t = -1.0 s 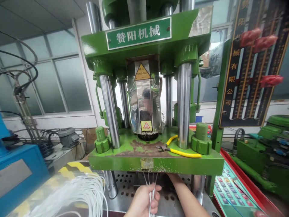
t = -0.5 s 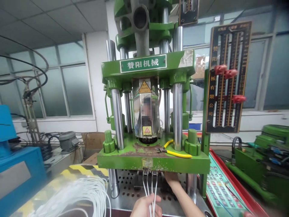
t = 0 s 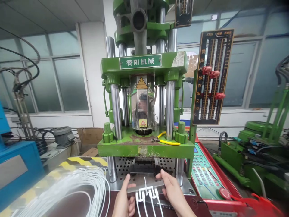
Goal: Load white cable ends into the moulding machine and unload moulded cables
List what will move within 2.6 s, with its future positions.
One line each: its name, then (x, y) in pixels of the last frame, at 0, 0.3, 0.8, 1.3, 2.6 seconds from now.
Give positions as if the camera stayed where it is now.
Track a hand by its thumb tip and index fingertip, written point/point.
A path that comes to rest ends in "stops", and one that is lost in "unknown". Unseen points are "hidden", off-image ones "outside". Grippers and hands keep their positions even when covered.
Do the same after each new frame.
four white cables with moulded ends: (148, 200) (151, 200) (150, 204) (152, 209) (155, 208)
flat metal mould insert bar: (145, 186) (150, 185) (146, 187) (147, 192) (150, 198)
left hand: (130, 175)/(137, 187) (136, 171)/(141, 182) (136, 174)/(139, 186) (138, 177)/(141, 190) (145, 182)/(148, 199)
right hand: (161, 169)/(157, 178) (166, 171)/(161, 179) (160, 197)/(152, 185) (163, 203)/(152, 184) (159, 203)/(152, 179)

